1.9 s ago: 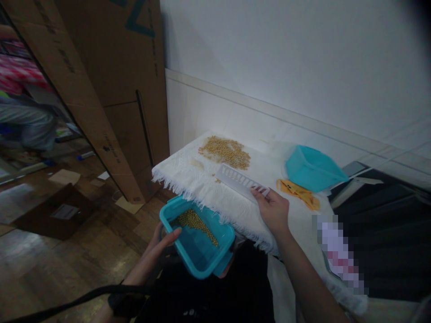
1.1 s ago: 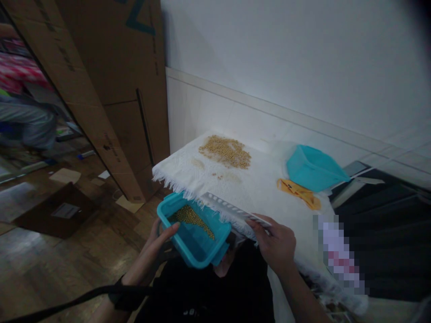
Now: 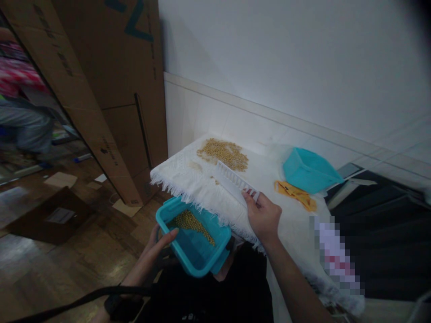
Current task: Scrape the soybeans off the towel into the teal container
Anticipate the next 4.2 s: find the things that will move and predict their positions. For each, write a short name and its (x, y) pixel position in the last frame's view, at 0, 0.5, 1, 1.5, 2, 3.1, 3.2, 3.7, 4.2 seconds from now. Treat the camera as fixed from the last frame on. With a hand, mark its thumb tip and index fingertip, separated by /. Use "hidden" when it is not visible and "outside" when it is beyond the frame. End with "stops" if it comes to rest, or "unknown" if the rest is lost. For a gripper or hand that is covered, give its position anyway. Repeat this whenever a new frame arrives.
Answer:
teal plastic container: (193, 236) (194, 236) (194, 236) (195, 236) (191, 233) (187, 228) (187, 229) (187, 239) (186, 238)
white slotted plastic scraper: (235, 182) (229, 180) (236, 178) (233, 181) (233, 187) (239, 200) (258, 191) (243, 185) (252, 179)
right hand: (245, 192)/(244, 197) (240, 188)/(238, 189) (246, 186)/(245, 188) (244, 188)/(243, 193) (244, 193)/(243, 195) (253, 209)/(250, 209) (265, 201)/(265, 204) (254, 196)/(252, 198) (259, 193)/(257, 193)

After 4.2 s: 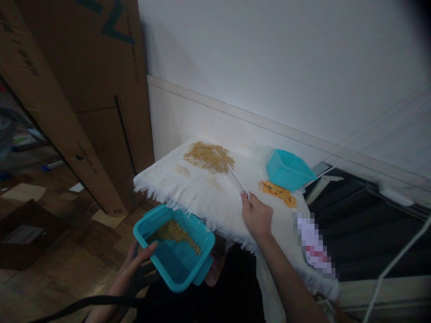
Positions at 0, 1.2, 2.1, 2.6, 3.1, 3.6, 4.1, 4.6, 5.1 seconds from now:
teal plastic container: (174, 247) (174, 247) (173, 247) (177, 248) (181, 249) (183, 253) (179, 253) (176, 251) (174, 251)
white slotted plastic scraper: (238, 181) (230, 179) (207, 176) (209, 177) (212, 177) (244, 203) (229, 206) (207, 193) (197, 183)
right hand: (245, 195)/(243, 195) (237, 191)/(236, 191) (217, 189)/(214, 187) (219, 189)/(216, 187) (223, 188)/(220, 187) (253, 206)/(263, 201) (232, 211)/(245, 198) (210, 199)/(220, 183) (199, 187)/(211, 170)

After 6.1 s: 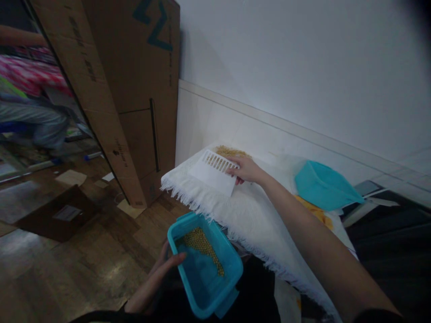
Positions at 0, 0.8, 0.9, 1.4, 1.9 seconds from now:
teal plastic container: (205, 264) (196, 255) (196, 255) (196, 257) (200, 263)
white slotted plastic scraper: (215, 172) (221, 167) (221, 166) (213, 172) (276, 171)
left hand: (185, 247)/(175, 235) (178, 242)/(167, 232) (178, 241)/(167, 232) (179, 242)/(169, 232) (176, 247)/(170, 237)
right hand: (227, 173)/(220, 158) (235, 172)/(228, 160) (234, 174)/(226, 162) (231, 182)/(217, 165) (288, 172)/(292, 178)

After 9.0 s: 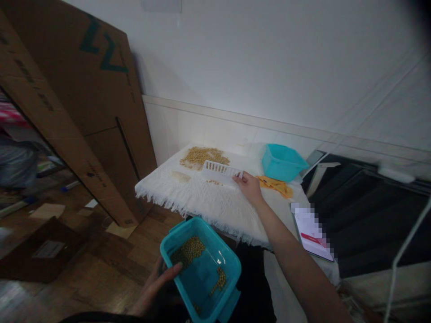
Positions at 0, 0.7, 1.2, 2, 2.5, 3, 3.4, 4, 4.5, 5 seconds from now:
teal plastic container: (201, 268) (201, 269) (201, 269) (200, 269) (199, 269) (194, 262) (192, 251) (191, 247) stops
white slotted plastic scraper: (222, 173) (225, 172) (226, 173) (224, 174) (223, 174) (221, 177) (218, 187) (218, 203) (241, 185) (236, 196)
left hand: (179, 260)/(174, 243) (179, 259)/(173, 241) (179, 258)/(171, 242) (179, 259)/(172, 243) (177, 260)/(176, 244) (174, 252)/(166, 240) (177, 242)/(166, 232) (176, 239)/(169, 231) stops
right hand: (233, 176)/(235, 180) (237, 175)/(239, 178) (237, 176)/(239, 179) (235, 177)/(239, 182) (233, 178)/(235, 181) (231, 184)/(233, 188) (231, 193)/(228, 194) (234, 208)/(225, 205) (249, 190)/(252, 186) (246, 198)/(252, 187)

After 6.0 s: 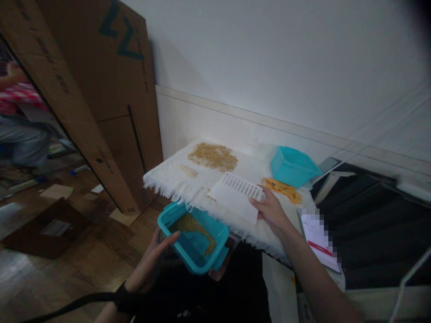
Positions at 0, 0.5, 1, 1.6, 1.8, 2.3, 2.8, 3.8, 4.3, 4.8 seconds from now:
teal plastic container: (193, 236) (192, 235) (191, 235) (190, 234) (190, 235) (187, 233) (186, 232) (186, 239) stops
white slotted plastic scraper: (236, 196) (226, 203) (237, 191) (231, 192) (226, 200) (229, 187) (220, 200) (239, 171) (250, 171) (243, 174)
left hand: (180, 228)/(174, 218) (180, 227)/(170, 219) (179, 228)/(170, 219) (178, 226)/(169, 218) (177, 227)/(169, 217) (175, 225)/(167, 217) (173, 226)/(164, 217) (174, 232)/(163, 223) (175, 231)/(166, 223) (177, 232)/(167, 224)
right hand: (248, 198)/(254, 189) (240, 204)/(244, 191) (249, 194)/(255, 185) (242, 195)/(248, 186) (238, 201)/(244, 190) (238, 190)/(246, 181) (235, 200)/(239, 188) (247, 175)/(254, 166) (258, 179)/(263, 170) (250, 180)/(253, 172)

